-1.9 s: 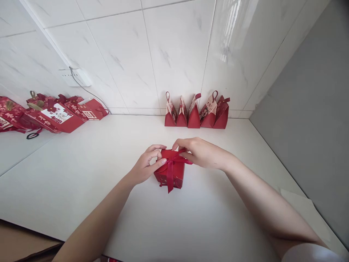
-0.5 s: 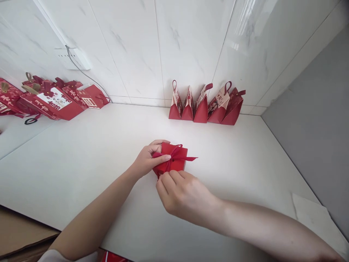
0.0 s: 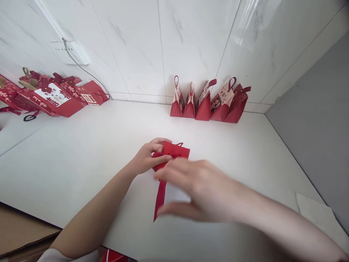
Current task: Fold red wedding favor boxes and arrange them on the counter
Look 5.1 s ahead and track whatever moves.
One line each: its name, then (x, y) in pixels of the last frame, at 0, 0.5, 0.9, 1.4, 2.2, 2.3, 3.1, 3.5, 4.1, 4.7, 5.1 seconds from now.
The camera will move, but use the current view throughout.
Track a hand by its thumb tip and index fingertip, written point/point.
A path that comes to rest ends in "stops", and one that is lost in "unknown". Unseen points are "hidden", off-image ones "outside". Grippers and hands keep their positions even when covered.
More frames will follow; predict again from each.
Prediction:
red cube favor box with ribbon bow: (172, 154) (173, 165) (173, 166) (173, 166) (174, 167) (174, 167) (174, 168) (174, 168) (174, 169) (171, 164) (171, 165)
left hand: (171, 157)/(155, 160) (169, 152)/(157, 161) (175, 163)/(159, 164) (174, 162)/(174, 160) (174, 164)/(173, 163) (174, 163)/(174, 162) (173, 163)/(173, 164) (174, 163)/(174, 162) (171, 165)/(172, 164) (169, 158)/(169, 158) (168, 162)/(169, 160)
right hand: (163, 199)/(164, 186) (178, 147)/(181, 152) (177, 158)/(179, 160) (175, 156)/(185, 161) (175, 156)/(184, 161) (175, 158)/(183, 163) (176, 154)/(181, 160) (176, 158)/(188, 162) (175, 155)/(188, 159) (173, 151)/(181, 159) (176, 154)/(187, 156)

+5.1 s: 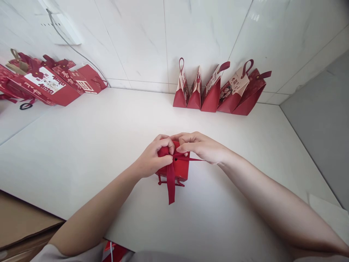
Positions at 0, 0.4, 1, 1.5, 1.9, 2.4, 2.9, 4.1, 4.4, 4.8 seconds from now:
red cube favor box with ribbon bow: (173, 162) (171, 161) (171, 165) (173, 166) (177, 168) (178, 169) (173, 167) (170, 154) stops
left hand: (170, 158)/(171, 156) (168, 158)/(167, 152) (173, 166)/(156, 165) (171, 164)/(156, 162) (177, 161)/(176, 161) (173, 165)/(174, 163) (170, 162)/(173, 160) (170, 151)/(169, 148) (168, 148)/(168, 149) (167, 149)/(168, 150)
right hand: (179, 150)/(191, 153) (176, 153)/(191, 159) (183, 159)/(193, 164) (183, 158)/(196, 163) (179, 153)/(185, 161) (184, 155)/(191, 162) (184, 157)/(186, 166) unknown

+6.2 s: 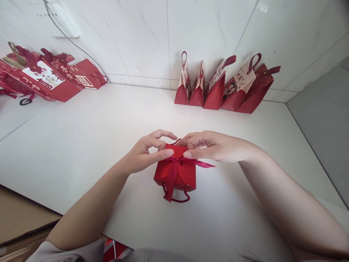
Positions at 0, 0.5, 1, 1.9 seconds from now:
left hand: (173, 153)/(157, 161) (175, 170)/(163, 167) (171, 167)/(165, 165) (172, 160)/(175, 159)
right hand: (186, 157)/(199, 160) (184, 158)/(194, 163) (186, 154)/(196, 162) (185, 151)/(190, 155)

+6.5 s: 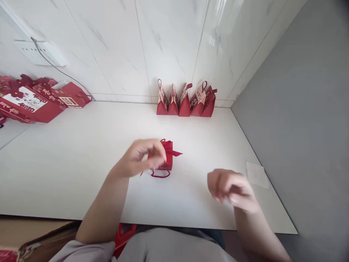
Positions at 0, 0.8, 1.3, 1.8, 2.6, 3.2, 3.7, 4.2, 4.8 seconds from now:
red cube favor box with ribbon bow: (164, 156) (166, 153) (166, 152) (163, 158) (173, 170) (171, 166) stops
left hand: (161, 163)/(160, 165) (155, 141)/(158, 137) (155, 142)/(160, 140) (161, 154)/(164, 138) (173, 166)/(172, 165) (162, 156)/(170, 148) (167, 161)/(162, 160) (168, 159)/(155, 164) (158, 177)/(166, 144)
right hand: (231, 209)/(227, 212) (170, 158)/(181, 136) (168, 166)/(176, 139) (174, 171)/(175, 146) (178, 160)/(185, 165) (187, 152)/(184, 147) (182, 159)/(185, 167) (181, 155)/(186, 166) (187, 164)/(180, 145)

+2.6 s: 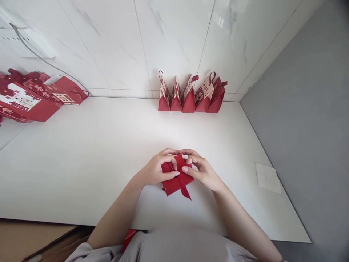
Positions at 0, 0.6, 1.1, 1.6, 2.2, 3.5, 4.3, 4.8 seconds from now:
red cube favor box with ribbon bow: (177, 175) (175, 170) (175, 170) (176, 171) (174, 172) (176, 146) (170, 140) (169, 135)
left hand: (178, 173)/(176, 172) (165, 162)/(174, 152) (171, 168)/(165, 167) (172, 165)/(158, 170) (161, 185)/(169, 147) (170, 165)/(165, 137) (164, 143)/(164, 137) (157, 136)/(161, 131)
right hand: (183, 167)/(191, 172) (194, 158)/(190, 152) (188, 166)/(192, 175) (187, 162)/(192, 173) (194, 173)/(185, 149) (180, 161)/(187, 133) (183, 144)/(182, 131) (181, 138)/(178, 130)

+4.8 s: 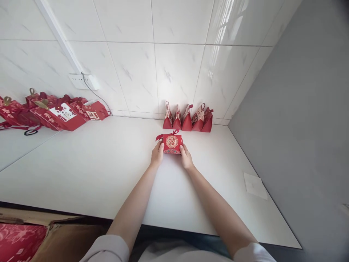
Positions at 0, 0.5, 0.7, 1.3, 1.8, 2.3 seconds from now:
red cube favor box with ribbon bow: (172, 143) (169, 145) (169, 148) (172, 148) (169, 145) (156, 137)
left hand: (162, 143)/(166, 141) (160, 142)/(164, 140) (160, 143)/(165, 141) (158, 141)/(159, 139) (162, 142)/(163, 137) (145, 139)/(161, 137)

